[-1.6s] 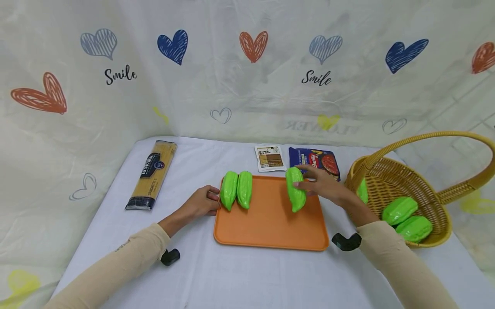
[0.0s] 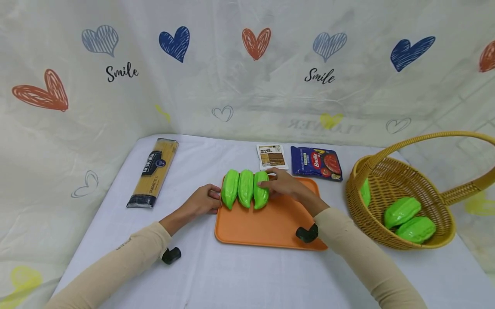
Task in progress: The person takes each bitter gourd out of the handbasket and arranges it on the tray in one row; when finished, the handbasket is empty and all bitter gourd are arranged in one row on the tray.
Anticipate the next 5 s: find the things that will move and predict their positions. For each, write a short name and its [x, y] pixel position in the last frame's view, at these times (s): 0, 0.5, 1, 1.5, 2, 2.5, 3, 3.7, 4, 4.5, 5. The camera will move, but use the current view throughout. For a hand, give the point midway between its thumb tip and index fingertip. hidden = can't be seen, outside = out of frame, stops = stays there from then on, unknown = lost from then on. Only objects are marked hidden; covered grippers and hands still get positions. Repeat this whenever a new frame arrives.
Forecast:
green bitter gourd: [365, 192] [365, 192] [365, 192] [365, 192] [365, 192] [365, 192] [365, 192] [368, 195] [368, 196] [371, 195] [380, 187]
right hand: [268, 178] [269, 179] [274, 178] [300, 183] [343, 200] [394, 190] [381, 175] [372, 180] [368, 179] [372, 176] [384, 171]

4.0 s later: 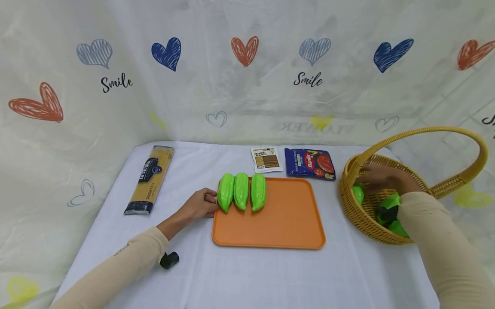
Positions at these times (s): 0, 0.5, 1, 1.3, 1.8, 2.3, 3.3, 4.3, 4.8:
green bitter gourd: [357, 192] [360, 191] [367, 183] [371, 183] [376, 186] [378, 194] [358, 207] [312, 200] [296, 199]
right hand: [360, 177] [364, 174] [374, 169] [378, 167] [384, 169] [385, 175] [361, 188] [315, 184] [300, 184]

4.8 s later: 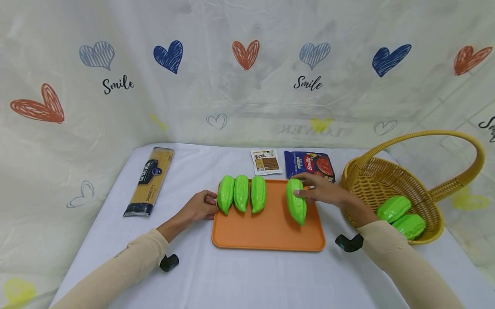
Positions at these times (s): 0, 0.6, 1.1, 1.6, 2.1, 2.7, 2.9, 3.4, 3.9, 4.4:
green bitter gourd: [296, 201] [288, 200] [282, 199] [277, 197] [272, 196] stops
right hand: [300, 186] [291, 186] [286, 185] [282, 183] [277, 182] [275, 182] [276, 182] [277, 181] [291, 179] [321, 185]

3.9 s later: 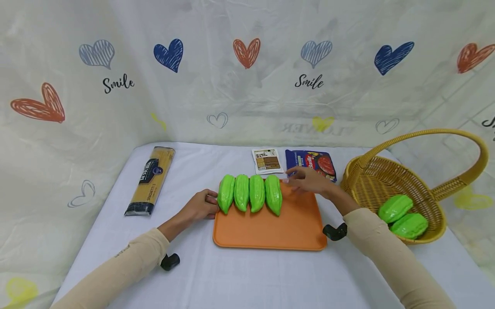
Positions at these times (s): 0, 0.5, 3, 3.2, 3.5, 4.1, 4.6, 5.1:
green bitter gourd: [395, 209] [395, 209] [388, 207] [385, 207] [382, 208] [379, 207] stops
right hand: [292, 178] [322, 184] [389, 176] [385, 179] [382, 181] [382, 192] [378, 194] [378, 189]

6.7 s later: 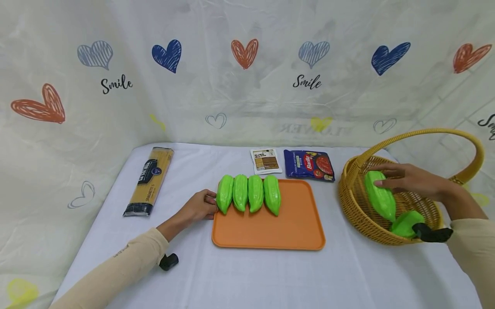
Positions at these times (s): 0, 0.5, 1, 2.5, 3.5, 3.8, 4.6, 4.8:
green bitter gourd: [380, 195] [372, 199] [372, 210] [307, 205] [295, 198] [292, 197] [287, 195] [288, 195]
right hand: [381, 178] [373, 180] [370, 190] [309, 188] [296, 182] [294, 181] stops

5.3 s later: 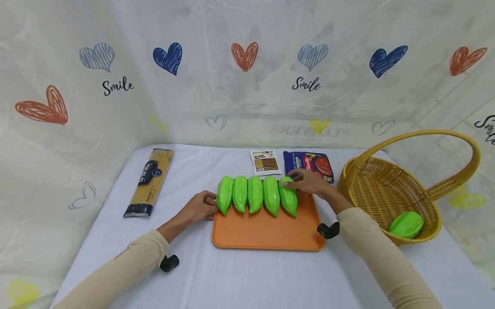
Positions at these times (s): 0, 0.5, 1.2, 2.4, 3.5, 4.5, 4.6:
green bitter gourd: [405, 226] [405, 226] [405, 226] [405, 226] [405, 226] [391, 219] [390, 219]
right hand: [292, 181] [297, 180] [315, 188] [381, 190] [396, 195] [387, 195] [387, 197]

